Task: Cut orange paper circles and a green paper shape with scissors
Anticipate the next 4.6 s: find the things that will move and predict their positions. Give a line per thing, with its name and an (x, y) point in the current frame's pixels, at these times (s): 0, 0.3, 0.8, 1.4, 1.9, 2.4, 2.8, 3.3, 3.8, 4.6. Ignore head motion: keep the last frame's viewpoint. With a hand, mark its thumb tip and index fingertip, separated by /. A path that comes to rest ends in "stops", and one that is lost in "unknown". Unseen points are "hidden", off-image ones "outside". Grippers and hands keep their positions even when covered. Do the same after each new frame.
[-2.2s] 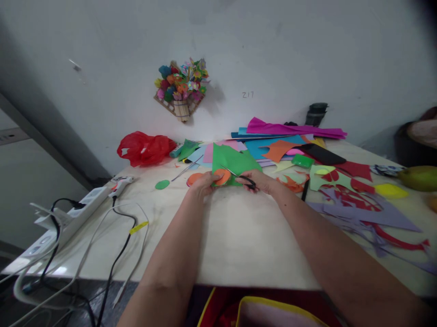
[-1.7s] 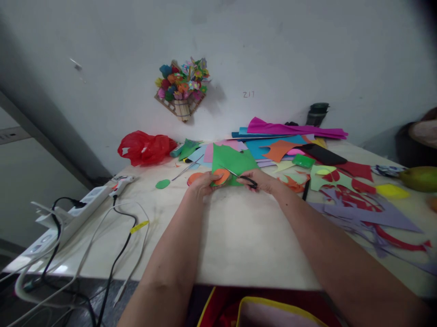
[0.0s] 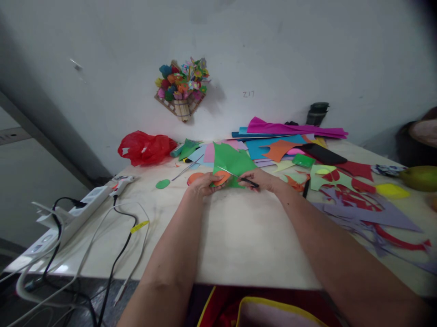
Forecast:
orange paper circle: (221, 178) (221, 178) (222, 179) (221, 179) (222, 179) (220, 177) (215, 174) (220, 174) (226, 176) (230, 179)
black-handled scissors: (244, 180) (244, 180) (245, 181) (245, 180) (246, 180) (249, 180) (263, 170) (257, 176) (259, 177) (264, 178)
left hand: (223, 178)/(222, 172) (222, 179)/(220, 173) (222, 180)/(219, 175) (222, 180)/(220, 175) (224, 180)/(219, 175) (221, 178)/(218, 172) (217, 172)/(213, 167) (223, 173)/(219, 170) (230, 176)/(225, 172) (235, 177)/(233, 174)
right hand: (237, 185)/(237, 185) (239, 185)/(239, 185) (237, 186)/(240, 187) (238, 186)/(241, 188) (237, 188)/(240, 188) (241, 185)/(246, 185) (252, 170)/(258, 175) (255, 178)/(258, 177) (234, 168)/(238, 177) (231, 175)/(236, 178)

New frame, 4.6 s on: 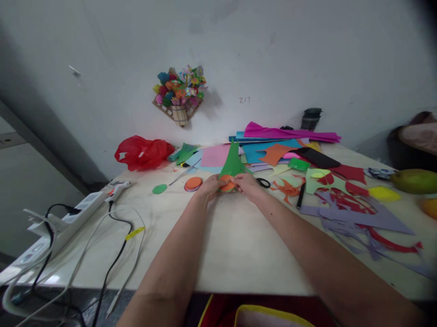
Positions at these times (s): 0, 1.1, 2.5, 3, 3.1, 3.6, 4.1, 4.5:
orange paper circle: (227, 183) (228, 176) (216, 176) (214, 175) (213, 175) (214, 175) (215, 175) (218, 174)
black-handled scissors: (261, 183) (261, 183) (254, 183) (256, 169) (256, 169) (247, 177) (247, 181) (245, 181)
left hand: (232, 181)/(230, 178) (228, 173)/(228, 173) (217, 171)/(214, 171) (214, 171)/(212, 171) (213, 171)/(212, 171) (215, 171)/(212, 170) (215, 170)/(214, 170) (219, 170)/(219, 170)
right hand: (228, 179)/(233, 182) (230, 173)/(233, 179) (257, 183)/(255, 180) (253, 169)/(255, 168) (248, 165)/(251, 165) (243, 178)/(244, 182) (240, 182)/(243, 187) (236, 183)/(242, 188)

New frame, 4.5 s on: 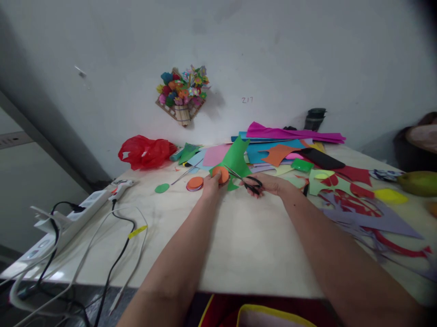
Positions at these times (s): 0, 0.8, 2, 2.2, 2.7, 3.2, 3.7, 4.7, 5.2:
right hand: (238, 183)/(244, 188) (230, 181)/(241, 187) stops

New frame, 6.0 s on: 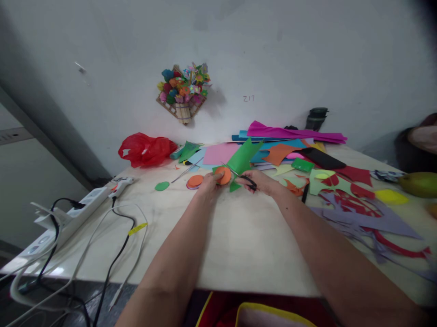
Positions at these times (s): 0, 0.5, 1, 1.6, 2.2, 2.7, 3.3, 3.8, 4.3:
right hand: (231, 181)/(242, 184) (230, 180)/(244, 185) (230, 180)/(244, 185) (232, 181)/(244, 185) (232, 182)/(247, 185) (233, 183)/(246, 185) (235, 181)/(248, 184) (240, 182)/(248, 183) (237, 183)/(246, 184)

